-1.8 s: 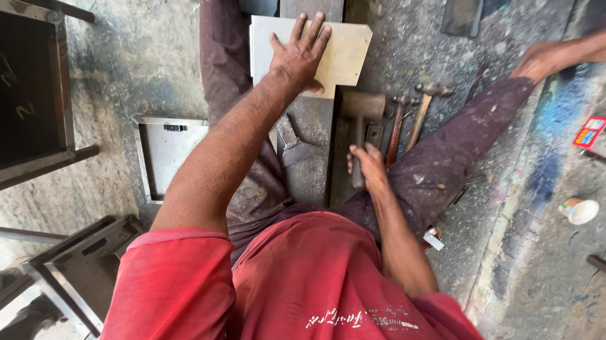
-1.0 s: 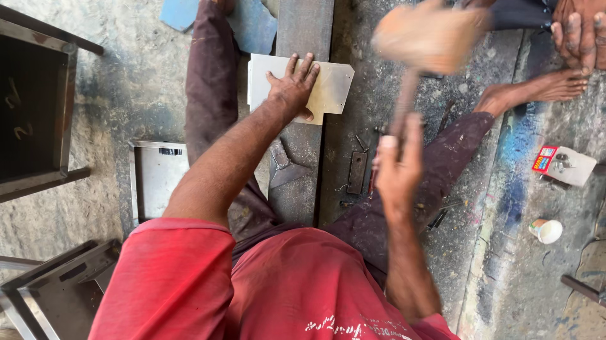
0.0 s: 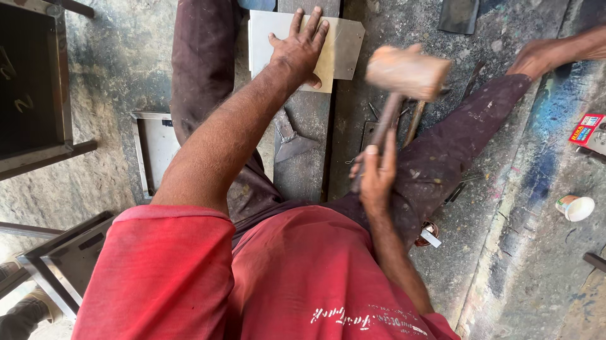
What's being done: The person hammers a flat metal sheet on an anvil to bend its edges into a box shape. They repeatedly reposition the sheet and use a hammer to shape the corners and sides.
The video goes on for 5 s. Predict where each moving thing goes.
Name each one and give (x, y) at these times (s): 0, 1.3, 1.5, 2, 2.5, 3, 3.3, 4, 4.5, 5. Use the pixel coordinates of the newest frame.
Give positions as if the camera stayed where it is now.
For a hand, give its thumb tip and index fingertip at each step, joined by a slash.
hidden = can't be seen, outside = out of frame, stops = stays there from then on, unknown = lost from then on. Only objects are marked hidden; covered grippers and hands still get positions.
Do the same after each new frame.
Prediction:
wooden mallet: (400, 93) (555, 78) (431, 71) (429, 62) (437, 64) (372, 82) (450, 82) (473, 21) (426, 38) (387, 58)
right hand: (373, 149)/(393, 128) (456, 145)/(488, 130) (395, 115)/(410, 100) (413, 116)/(408, 111) (401, 107)/(402, 101) (378, 128)/(382, 112) (426, 108)/(428, 97) (414, 120)/(447, 88) (380, 118)/(408, 93) (361, 136)/(381, 112)

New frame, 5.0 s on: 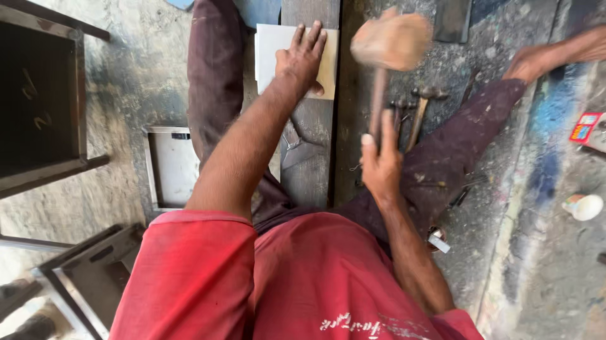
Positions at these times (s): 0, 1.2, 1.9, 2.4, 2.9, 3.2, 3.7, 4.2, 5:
metal sheet with bent edges: (296, 61) (293, 61) (295, 61) (297, 60) (312, 67) (313, 83) (325, 79) (332, 84) (309, 90)
wooden mallet: (385, 64) (368, 110) (393, 67) (369, 99) (381, 103) (381, 103) (381, 101) stops
left hand: (317, 99)/(324, 31) (314, 99)/(320, 31) (317, 99)/(322, 32) (312, 86)/(319, 27) (295, 57)/(292, 30) (290, 100)/(297, 90) (303, 100)/(304, 85) (299, 74)/(292, 68) (267, 93)/(290, 78)
right hand: (364, 140)/(383, 116) (363, 156)/(369, 138) (387, 111)/(378, 113) (360, 140)/(367, 121) (366, 144)/(380, 131) (365, 148)/(375, 136) (366, 156)/(373, 144) (374, 153)/(379, 142) (385, 117)/(371, 114)

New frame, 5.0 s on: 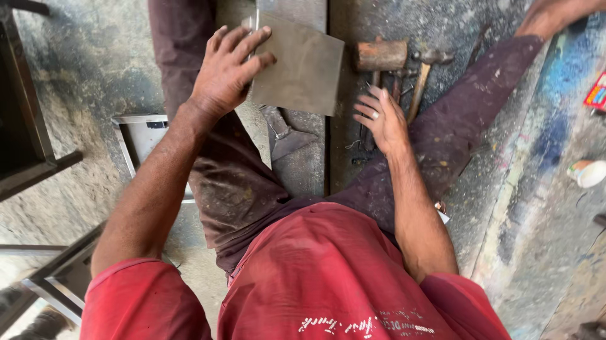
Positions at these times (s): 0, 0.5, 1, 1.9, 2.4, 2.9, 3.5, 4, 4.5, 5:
metal sheet with bent edges: (295, 66) (278, 57) (278, 58) (282, 55) (282, 55) (280, 54) stops
wooden mallet: (380, 68) (380, 68) (377, 65) (353, 35) (480, 24) (358, 47) (367, 32) (400, 48) (356, 78) (364, 83)
left hand: (247, 72)/(272, 54) (247, 43)/(203, 13) (258, 30)/(218, 20) (261, 29)/(219, 14) (262, 28)/(217, 14) (260, 26)/(212, 15) (260, 27)/(213, 17) (256, 28)/(210, 16) stops
right hand: (383, 90)/(367, 85) (339, 83)/(343, 66) (357, 110)/(361, 107) (365, 107)/(372, 114) (383, 113)/(387, 113) (362, 119)/(371, 126) (356, 109)/(367, 116) (356, 112)/(367, 116) (346, 140)/(358, 142) (346, 148)/(358, 153)

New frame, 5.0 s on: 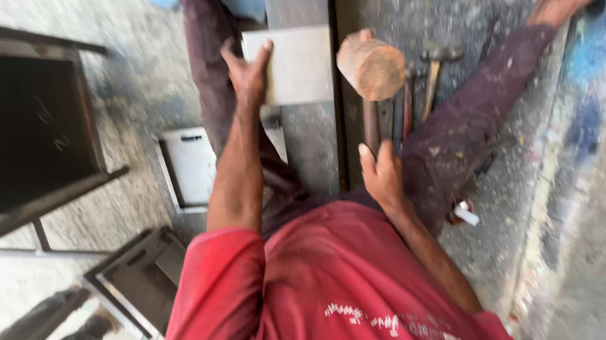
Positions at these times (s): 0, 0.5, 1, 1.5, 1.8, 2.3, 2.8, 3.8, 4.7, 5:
metal sheet with bent edges: (290, 66) (290, 66) (290, 67) (290, 67) (304, 52) (311, 53) (244, 7) stops
wooden mallet: (371, 83) (430, 47) (415, 43) (380, 75) (375, 91) stops
red-handled ball-peen hammer: (408, 106) (408, 106) (408, 106) (408, 106) (408, 106) (408, 106) (408, 106) (410, 122) (370, 171) (383, 153)
wide-bladed steel chisel: (271, 123) (271, 123) (271, 123) (271, 123) (271, 123) (271, 123) (271, 123) hidden (148, 196) (220, 127)
left hand: (271, 43)/(231, 38) (268, 43)/(229, 39) (269, 42)/(229, 39) (270, 41)/(230, 37) (280, 57)/(246, 20) (263, 72)/(269, 57) (192, 116)/(181, 106) (263, 138)/(254, 134) (170, 182)/(164, 177) (238, 115)/(227, 94)
right hand: (359, 146)/(371, 151) (399, 96)/(385, 104) (420, 86)/(402, 97) (382, 100)/(370, 113) (367, 119)/(367, 127) (366, 125)/(366, 124) (336, 133)/(344, 140) (400, 127)/(407, 124) (374, 183)/(372, 176) (381, 170)/(385, 153)

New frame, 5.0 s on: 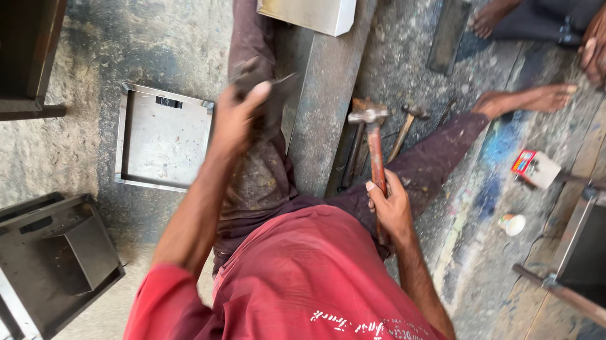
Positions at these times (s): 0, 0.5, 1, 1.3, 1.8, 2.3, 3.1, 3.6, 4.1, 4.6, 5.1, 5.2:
red-handled ball-peen hammer: (377, 170) (367, 159) (376, 171) (377, 165) (366, 16) hidden hidden outside (408, 10) (405, 0) outside outside
wide-bladed steel chisel: (265, 93) (318, 23) outside (319, 10) (324, 24) (333, 26) (341, 11) outside outside outside (345, 2) (340, 1)
left hand: (262, 92)/(251, 70) (311, 27)/(308, 11) (320, 2)/outside (327, 9)/(317, 5) (337, 31)/(328, 36) (346, 32)/(333, 38) (355, 16)/(340, 18) (340, 1)/(331, 0) (357, 2)/outside outside (354, 9)/(341, 3) (349, 10)/(336, 7)
right hand: (370, 184)/(374, 171) (332, 159)/(335, 152) (337, 166)/(342, 158) (343, 162)/(347, 155) (396, 63)/(395, 23) (425, 38)/(429, 0) (505, 17)/outside (479, 49)/(492, 15) (424, 52)/(432, 31) (419, 36)/(435, 14) (427, 56)/(437, 37) (477, 43)/(491, 17)

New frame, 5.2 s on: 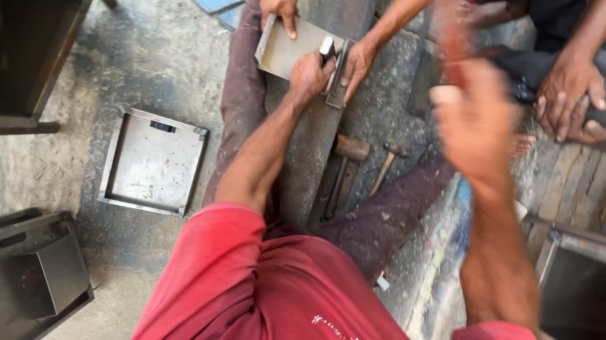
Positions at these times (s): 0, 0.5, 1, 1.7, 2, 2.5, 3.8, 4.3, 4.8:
metal sheet with bent edges: (296, 51) (296, 51) (296, 51) (315, 57) (312, 73) (319, 89) (337, 103) (336, 105) (312, 91)
red-handled ball-peen hammer: (454, 47) (382, 87) (365, 195) (376, 187) (375, 158) (350, 131) (334, 130) (325, 148) (333, 176)
wide-bladed steel chisel: (328, 53) (324, 78) (295, 178) (295, 184) stops
left hand: (337, 59)/(325, 55) (331, 82)/(318, 74) (291, 172)/(280, 168) (304, 66)/(298, 67) (295, 84)/(291, 83) (308, 103)/(305, 89) (319, 109)/(313, 98) (323, 101)/(317, 89) (301, 83)/(298, 85)
right hand: (440, 100)/(451, 80) (389, 133)/(396, 124) (361, 225)/(359, 222) (369, 217)/(371, 209) (374, 192)/(385, 173) (353, 171)/(362, 147) (331, 144)/(343, 123) (322, 182)/(333, 163) (334, 202)/(337, 182)

